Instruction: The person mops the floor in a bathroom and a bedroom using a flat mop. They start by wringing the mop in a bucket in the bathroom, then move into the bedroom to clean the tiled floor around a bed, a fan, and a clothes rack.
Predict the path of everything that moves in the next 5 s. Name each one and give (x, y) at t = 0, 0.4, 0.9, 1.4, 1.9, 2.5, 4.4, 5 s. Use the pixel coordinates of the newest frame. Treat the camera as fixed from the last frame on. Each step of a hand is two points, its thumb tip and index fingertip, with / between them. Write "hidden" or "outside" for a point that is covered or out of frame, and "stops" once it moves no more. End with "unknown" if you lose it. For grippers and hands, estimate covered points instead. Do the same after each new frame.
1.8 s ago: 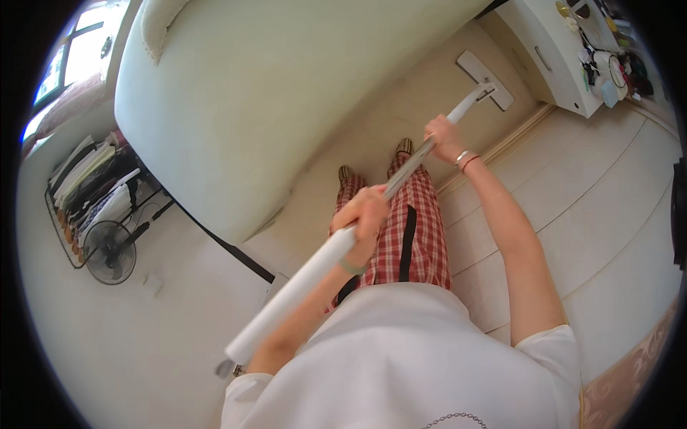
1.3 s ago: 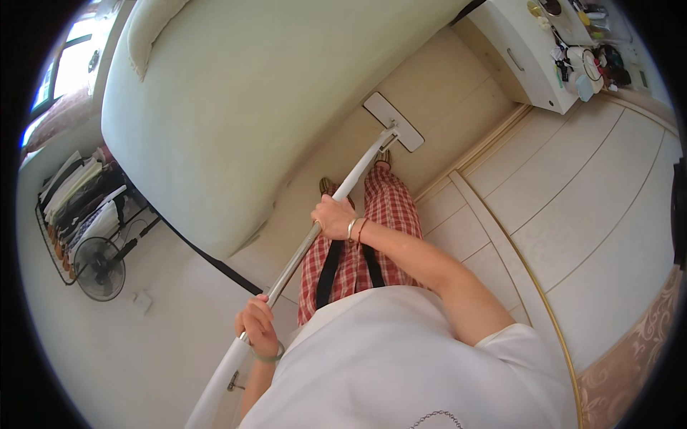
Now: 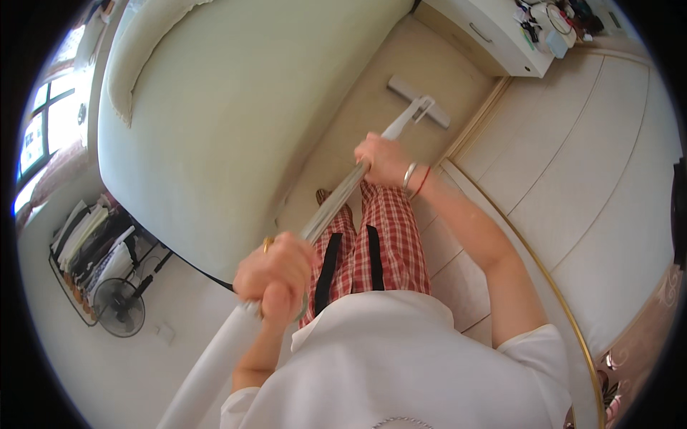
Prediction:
white flat mop with metal pole: (357, 175) (410, 113) (327, 224) (414, 141) (355, 209) (321, 246) (274, 268) (258, 313)
left hand: (283, 282)/(292, 286) (385, 160)/(379, 180) (272, 317)/(282, 328) (386, 193)/(380, 210) (325, 271)/(306, 281) (299, 329)/(277, 333) (247, 315)/(253, 319) (233, 361)/(239, 366)
right hand: (363, 167)/(368, 165) (406, 106)/(409, 104) (337, 215)/(335, 210) (406, 131)/(409, 131) (351, 182)/(359, 187) (323, 209)/(332, 217) (290, 247)/(288, 246) (270, 298)/(270, 296)

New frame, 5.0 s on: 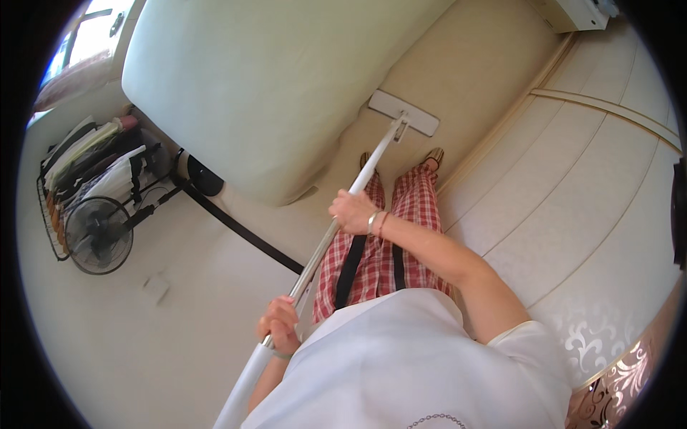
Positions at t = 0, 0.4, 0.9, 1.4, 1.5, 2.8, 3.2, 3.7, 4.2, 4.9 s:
white flat mop with metal pole: (332, 231) (398, 127) (319, 243) (396, 157) (350, 209) (354, 212) (424, 162) (350, 230) (420, 190) (380, 214)
left hand: (276, 316)/(284, 327) (347, 189)/(347, 207) (258, 325)/(270, 336) (354, 224)/(355, 237) (300, 295)/(309, 295) (301, 298)/(304, 307) (392, 220)/(397, 224) (307, 309)/(306, 314) (401, 244)/(395, 256) (346, 272)/(347, 280)
right hand: (342, 219)/(342, 216) (398, 125)/(398, 121) (331, 230)/(332, 228) (399, 145)/(399, 146) (359, 194)/(360, 192) (363, 196)/(364, 194) (420, 149)/(424, 150) (354, 212)/(355, 208) (421, 163)/(421, 163) (385, 190)/(386, 193)

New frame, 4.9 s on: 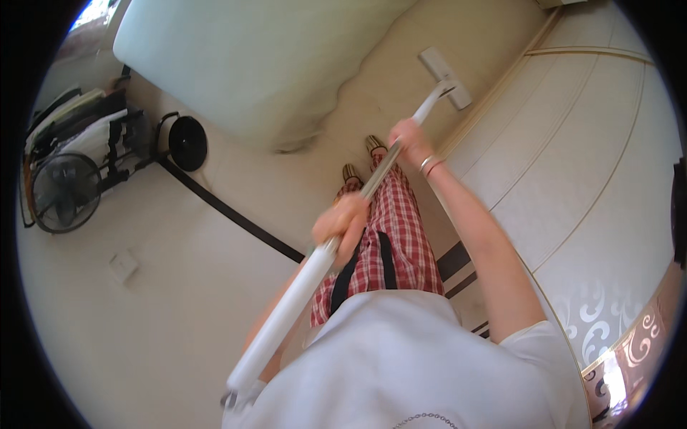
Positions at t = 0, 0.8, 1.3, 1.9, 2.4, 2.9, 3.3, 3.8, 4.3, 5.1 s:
white flat mop with metal pole: (391, 157) (325, 230) (360, 145) (313, 241) (379, 125) (288, 276) (301, 230) (371, 147) (292, 272) (384, 103)
left hand: (352, 216)/(352, 229) (284, 308)/(291, 317) (314, 205)/(323, 216) (273, 329)/(281, 336) (342, 178)/(349, 183) (252, 354)/(261, 361) (255, 312)/(267, 320) (335, 210)/(342, 218) (257, 350)/(266, 360) (343, 164)/(342, 176)
right hand: (391, 143)/(392, 145) (336, 211)/(338, 210) (369, 132)/(370, 131) (325, 224)/(327, 222) (387, 110)/(390, 110) (300, 258)/(299, 257) (322, 207)/(323, 206) (382, 129)/(383, 129) (296, 259)/(299, 258) (398, 91)/(399, 91)

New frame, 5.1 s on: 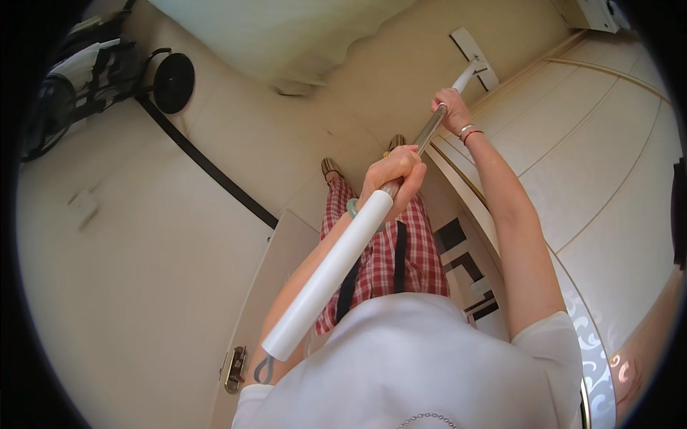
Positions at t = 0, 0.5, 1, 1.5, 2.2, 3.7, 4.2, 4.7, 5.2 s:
white flat mop with metal pole: (435, 120) (348, 211) (314, 236) (382, 133) (279, 265) (354, 253) (442, 256) (457, 260) (456, 260)
left hand: (414, 170)/(411, 181) (317, 302)/(302, 316) (295, 342)/(282, 349) (342, 204)/(343, 222) (250, 351)/(260, 359) (345, 338)/(331, 342) (446, 291)/(435, 291) (458, 295)/(452, 294) (452, 298)/(445, 298)
right hand: (431, 108)/(433, 108) (341, 183)/(345, 186) (314, 206)/(319, 205) (383, 118)/(385, 119) (291, 250)/(291, 248) (342, 221)/(346, 223) (437, 226)/(436, 235) (449, 231)/(448, 239) (450, 230)/(450, 238)

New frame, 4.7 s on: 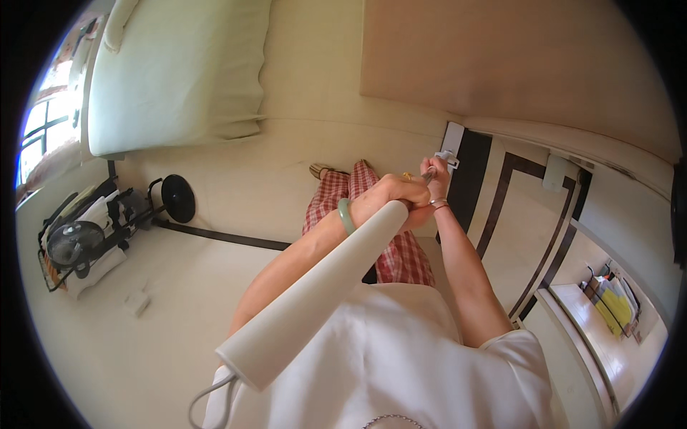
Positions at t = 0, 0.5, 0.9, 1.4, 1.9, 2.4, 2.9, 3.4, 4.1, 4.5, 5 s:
white flat mop with metal pole: (427, 177) (420, 176) (424, 153) (355, 168) (263, 229) (363, 207) (441, 179) (340, 197) (294, 231) (418, 209) (299, 220)
left hand: (418, 208)/(400, 210) (407, 216)/(386, 220) (418, 173)/(404, 180) (319, 196)/(307, 211) (205, 282)/(208, 303) (343, 260)/(334, 267) (440, 203)/(431, 211) (308, 247)/(302, 268) (267, 302)/(272, 320) (414, 261)/(401, 270) (260, 280)/(258, 302)
right hand: (422, 161)/(428, 169) (418, 157)/(424, 166) (422, 145)/(427, 151) (355, 157)/(363, 162) (276, 222)/(279, 221) (363, 191)/(370, 193) (431, 162)/(437, 168) (333, 181)/(340, 184) (299, 213)/(303, 212) (408, 184)/(417, 192) (306, 201)/(314, 203)

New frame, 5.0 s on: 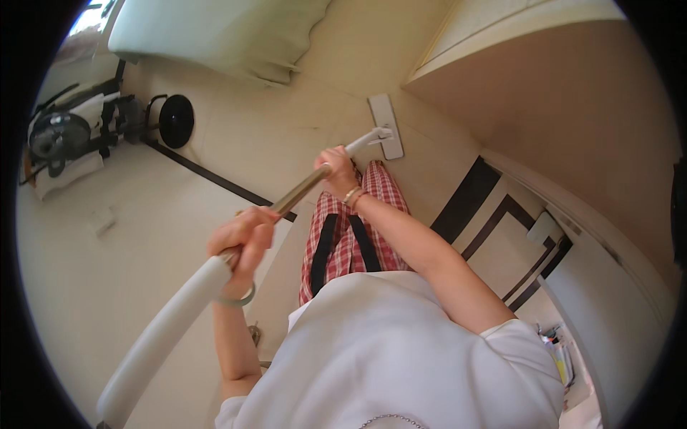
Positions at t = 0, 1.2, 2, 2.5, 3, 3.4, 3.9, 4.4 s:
white flat mop with metal pole: (316, 178) (427, 216) (427, 229) (442, 235) (407, 256) (407, 254) (397, 234) (396, 190)
left hand: (268, 228)/(257, 252) (416, 220)/(410, 235) (457, 232)/(460, 235) (471, 181)/(473, 174) (472, 174)/(467, 164) (460, 183)/(458, 173) (464, 198)/(464, 189) (461, 193)/(466, 177)
right hand: (318, 163)/(325, 168) (426, 200)/(431, 207) (437, 225)/(439, 222) (449, 225)/(443, 222) (482, 164)/(485, 154) (481, 157)/(484, 147) (479, 155)/(484, 144) (469, 148)/(469, 145)

